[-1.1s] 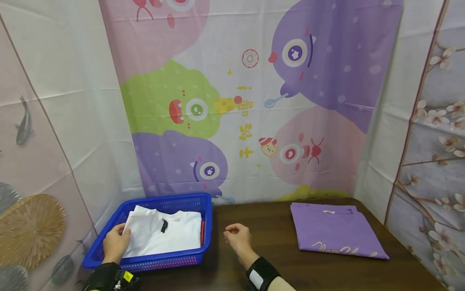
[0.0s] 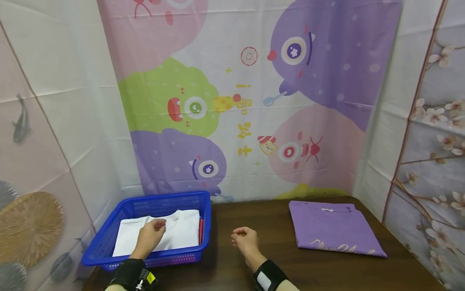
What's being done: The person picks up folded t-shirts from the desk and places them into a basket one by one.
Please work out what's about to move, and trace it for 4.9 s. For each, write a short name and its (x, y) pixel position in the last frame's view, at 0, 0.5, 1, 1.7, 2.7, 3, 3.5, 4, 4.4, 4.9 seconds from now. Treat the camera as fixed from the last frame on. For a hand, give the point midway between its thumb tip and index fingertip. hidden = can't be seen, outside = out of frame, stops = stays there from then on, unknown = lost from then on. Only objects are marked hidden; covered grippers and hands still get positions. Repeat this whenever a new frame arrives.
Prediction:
left hand: (166, 221) (194, 233) unknown
right hand: (230, 230) (235, 231) (240, 230) (243, 232) (246, 235) (247, 236) (258, 235) (294, 235) (332, 240) (365, 249)

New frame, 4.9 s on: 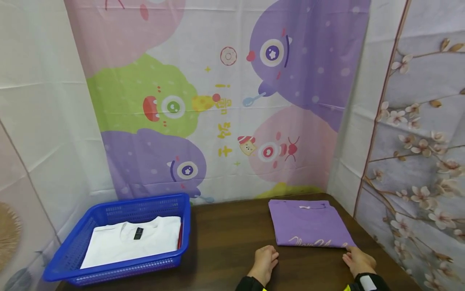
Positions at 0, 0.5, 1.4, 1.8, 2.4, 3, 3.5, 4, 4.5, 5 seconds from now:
purple folded t-shirt: (310, 223) (310, 223) (309, 222) (309, 224) (306, 237) (306, 238) (302, 248) (301, 253) (302, 253) (295, 259)
left hand: (270, 244) (273, 238) (277, 237) (276, 238) (276, 256) (271, 251) (267, 262) (264, 264) (261, 257) (253, 264)
right hand: (339, 242) (343, 239) (341, 237) (343, 240) (345, 251) (341, 252) (339, 262) (336, 264) (336, 262) (331, 268)

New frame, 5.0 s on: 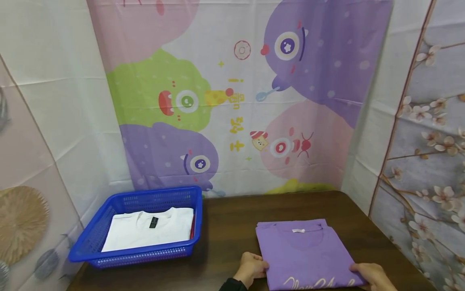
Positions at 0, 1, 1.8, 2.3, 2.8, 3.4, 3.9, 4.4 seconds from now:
purple folded t-shirt: (306, 255) (294, 263) (267, 270) (260, 272) (260, 271) (259, 270) (260, 267) (256, 262)
left hand: (263, 258) (249, 254) (224, 263) (216, 263) (217, 252) (219, 248) (220, 244) (217, 241)
right hand: (342, 266) (325, 259) (301, 267) (291, 261) (286, 250) (284, 247) stops

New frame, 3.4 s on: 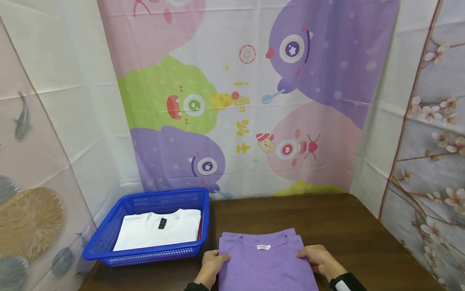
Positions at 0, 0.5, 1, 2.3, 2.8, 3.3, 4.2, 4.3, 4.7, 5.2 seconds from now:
purple folded t-shirt: (266, 272) (266, 269) (262, 264) (239, 254) (224, 249) (205, 239) (172, 222) (169, 222) (160, 213) (151, 205)
left hand: (226, 250) (227, 245) (223, 242) (199, 234) (183, 229) (164, 221) (131, 208) (129, 206) (118, 198) (109, 192)
right hand: (291, 249) (291, 248) (289, 246) (270, 233) (257, 226) (240, 218) (213, 206) (211, 204) (202, 198) (194, 192)

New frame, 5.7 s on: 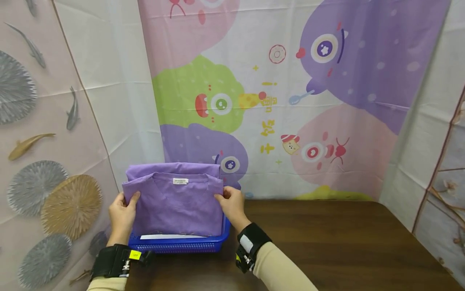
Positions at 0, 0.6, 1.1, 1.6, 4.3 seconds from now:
purple folded t-shirt: (177, 203) (177, 211) (178, 213) (188, 214) (189, 217)
left hand: (141, 189) (143, 204) (144, 207) (159, 203) unknown
right hand: (215, 193) (214, 204) (215, 207) (229, 206) unknown

